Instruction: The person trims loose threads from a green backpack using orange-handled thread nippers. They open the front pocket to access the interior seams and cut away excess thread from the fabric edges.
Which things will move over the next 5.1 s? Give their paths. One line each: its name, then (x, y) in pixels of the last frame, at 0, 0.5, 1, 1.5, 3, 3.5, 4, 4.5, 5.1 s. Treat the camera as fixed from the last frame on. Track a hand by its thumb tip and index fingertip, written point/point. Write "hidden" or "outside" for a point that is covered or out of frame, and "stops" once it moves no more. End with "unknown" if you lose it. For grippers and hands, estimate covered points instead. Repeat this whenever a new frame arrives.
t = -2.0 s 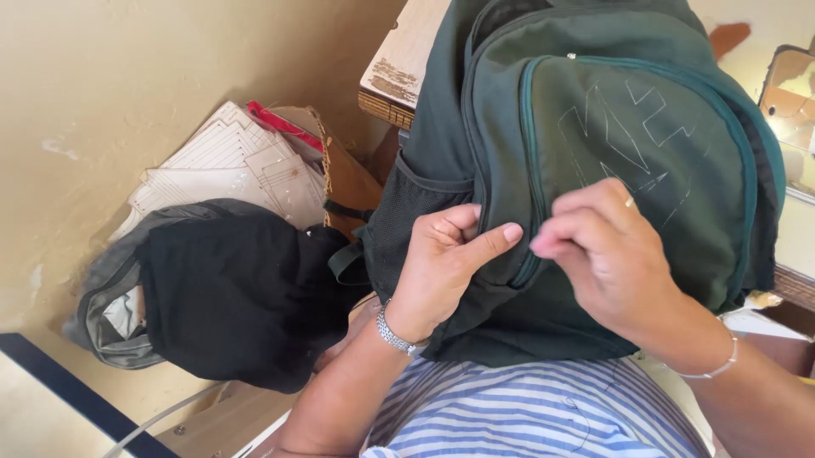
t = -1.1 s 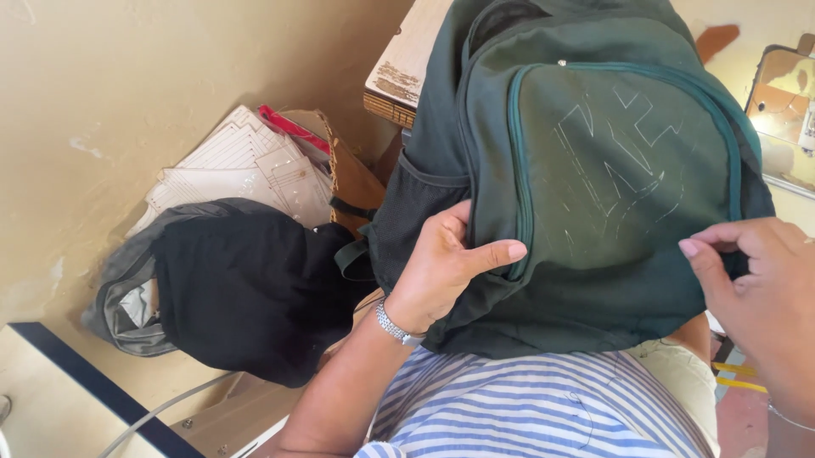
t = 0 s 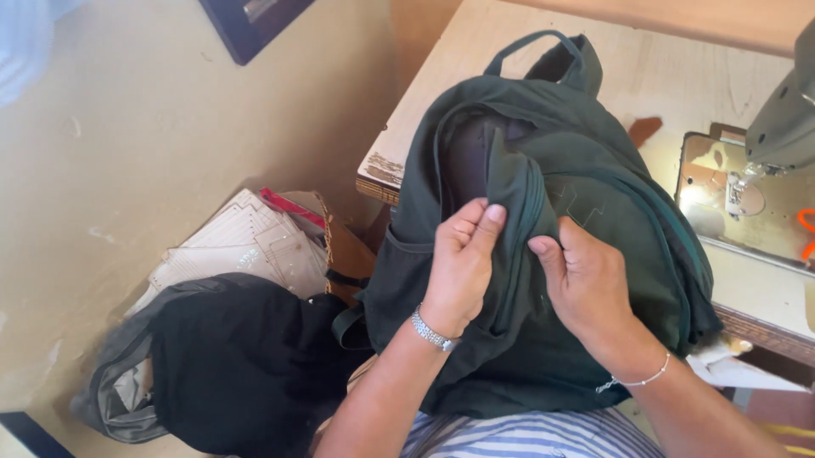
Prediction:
green backpack: (535, 242) (542, 238) (535, 236) (545, 236) (620, 323) (655, 320) (625, 304) (594, 277) (620, 271)
left hand: (490, 206)/(503, 212) (501, 201)/(504, 227) (512, 222)/(497, 249) (522, 211)/(479, 221) (556, 310)/(577, 271) (549, 390)/(526, 253) (483, 346)/(482, 243) (530, 287)/(528, 242) (665, 336)/(664, 346)
right hand: (539, 235)/(556, 255) (572, 258)/(600, 284) (572, 252)/(597, 285) (501, 311)/(548, 331) (569, 349)/(592, 339) (624, 403)/(627, 401) (756, 321)/(757, 324) (748, 384)/(734, 378) (705, 364)/(696, 372)

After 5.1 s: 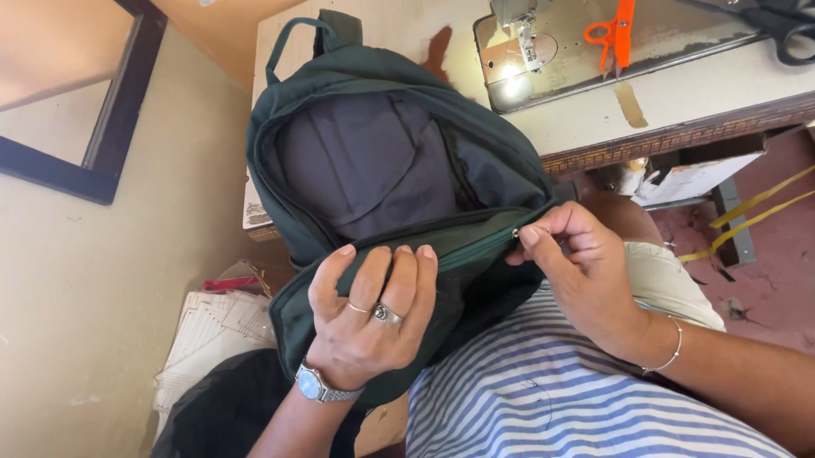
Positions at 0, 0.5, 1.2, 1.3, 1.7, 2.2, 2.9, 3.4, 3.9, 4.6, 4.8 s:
green backpack: (395, 210) (398, 219) (337, 282) (326, 294) (331, 285) (341, 280) (370, 233) (408, 201) (385, 186) (381, 192) (355, 177)
left hand: (420, 247)/(426, 254) (358, 296)/(334, 267) (351, 303)/(319, 343) (357, 310)/(306, 340) (345, 306)/(377, 324) (338, 272)/(358, 305) (350, 200)/(289, 225) (475, 161)/(455, 181) (509, 193)/(512, 190) (433, 150)/(430, 161) (448, 158)/(443, 170)
right hand: (528, 230)/(529, 239) (551, 242)/(557, 238) (563, 240)/(567, 214) (491, 317)/(494, 275) (454, 305)/(457, 318) (438, 307)/(438, 308) (534, 231)/(530, 171) (551, 206)/(544, 193) (556, 233)/(550, 230) (546, 262)/(583, 265) (523, 226)/(537, 185)

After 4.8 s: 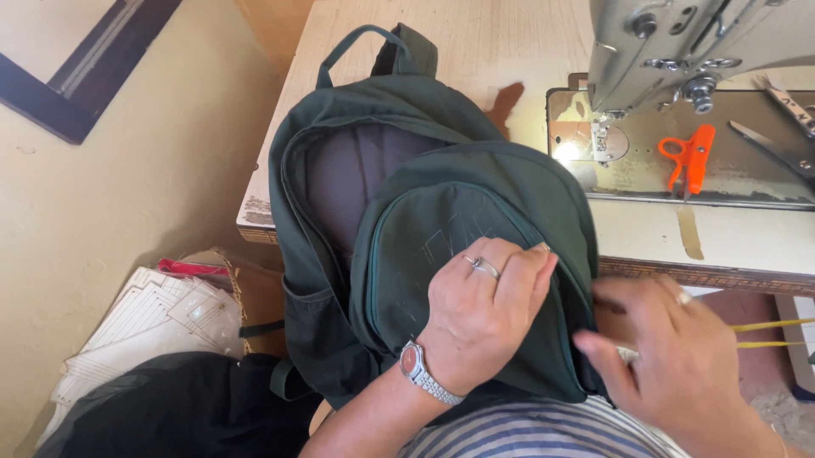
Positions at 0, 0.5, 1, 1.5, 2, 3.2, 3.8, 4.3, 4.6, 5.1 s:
green backpack: (427, 235) (443, 252) (443, 275) (474, 290) (485, 299) (483, 294) (450, 283) (429, 279) (422, 279) (421, 283)
left hand: (551, 254)/(537, 263) (395, 193)/(389, 209) (406, 253)/(452, 192) (499, 252)/(503, 251) (511, 252)/(530, 248) (523, 433)/(539, 430) (455, 426)/(463, 429) (444, 401)/(458, 407) (440, 411)/(460, 409) (502, 419)/(484, 387)
right hand: (584, 337)/(603, 292) (615, 318)/(630, 341) (547, 358)/(550, 313) (594, 282)/(584, 248) (605, 280)/(579, 251) (650, 354)/(640, 380) (620, 374)/(626, 395) (626, 359)/(636, 393) (621, 345)/(629, 377) (584, 364)/(586, 357)

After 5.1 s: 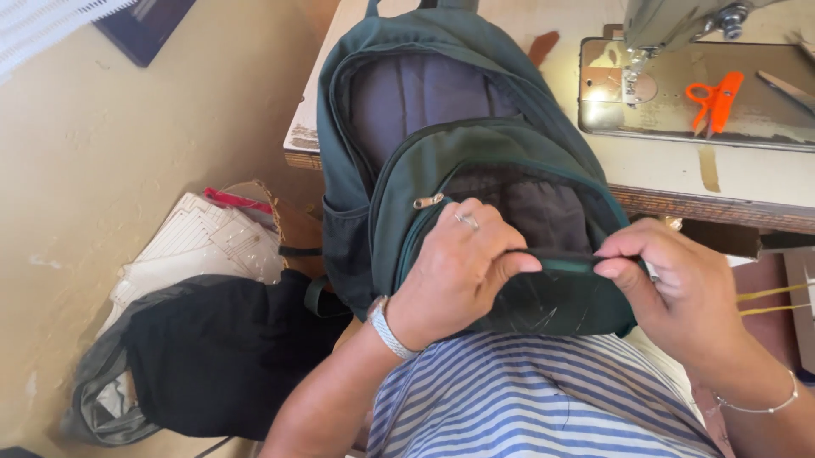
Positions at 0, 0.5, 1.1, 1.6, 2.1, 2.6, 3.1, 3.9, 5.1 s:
green backpack: (465, 178) (472, 180) (489, 174) (488, 179) (488, 179) (490, 180) (500, 188) (511, 186) (500, 165)
left hand: (534, 264)/(517, 255) (537, 240)/(545, 209) (565, 208)/(552, 243) (586, 260)/(584, 239) (578, 248)/(579, 239) (583, 242)/(587, 233) (583, 186)/(585, 185) (579, 170)/(571, 174) (605, 248)/(602, 252)
right hand: (603, 260)/(604, 259) (578, 256)/(594, 234) (610, 252)/(579, 253) (614, 234)/(589, 239) (607, 220)/(600, 246) (617, 218)/(592, 245) (639, 250)/(600, 224) (648, 240)/(614, 227) (619, 258)/(630, 262)

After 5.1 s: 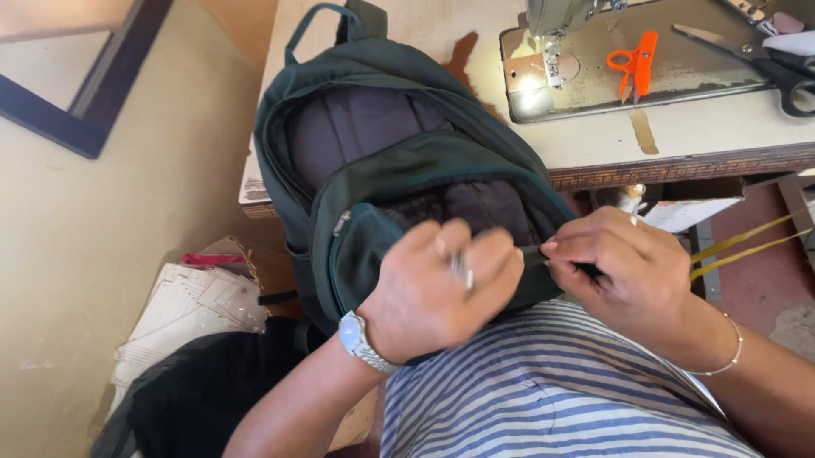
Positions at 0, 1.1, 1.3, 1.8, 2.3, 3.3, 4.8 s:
green backpack: (407, 191) (396, 203) (399, 200) stops
orange-handled thread nippers: (635, 65) (604, 98) (575, 209) (557, 289) (554, 287) (545, 285) (550, 291)
left hand: (508, 254)/(514, 255) (506, 300)/(510, 294) (514, 292)/(517, 290) (517, 309)/(526, 297) (516, 313)/(526, 296) (521, 299)/(524, 297) (520, 297)/(522, 301)
right hand: (547, 251)/(558, 253) (643, 112)/(626, 82) (609, 232)/(591, 179) (575, 312)/(570, 267) (571, 309)/(565, 264) (557, 299)/(558, 261) (569, 303)/(566, 259)

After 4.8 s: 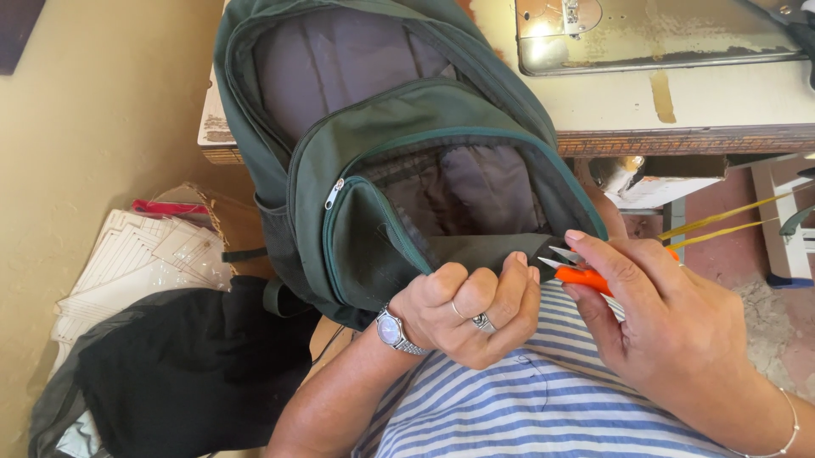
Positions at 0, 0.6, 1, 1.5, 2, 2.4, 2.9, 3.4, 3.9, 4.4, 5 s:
orange-handled thread nippers: (588, 275) (586, 276) (595, 272) (599, 225) (597, 218) (575, 302) (575, 300) (576, 303) (574, 303) (574, 305) (575, 316)
left hand: (531, 274)/(532, 278) (532, 277)/(532, 279) (536, 276)/(534, 275) (501, 236)/(490, 213) (513, 248)/(521, 239) (524, 274)/(527, 267) (526, 283)/(529, 270) (530, 285)/(530, 273) (530, 285)/(530, 272) (535, 287)/(532, 283) (532, 300)/(537, 294)
right hand: (575, 280)/(579, 233) (574, 282)/(573, 237) (569, 286)/(581, 228) (553, 238)/(551, 243) (552, 228)/(556, 215) (572, 317)/(553, 287) (561, 312)/(554, 290) (562, 314)/(557, 298) (562, 312)/(556, 300) (559, 315)/(555, 305) (568, 321)/(560, 320)

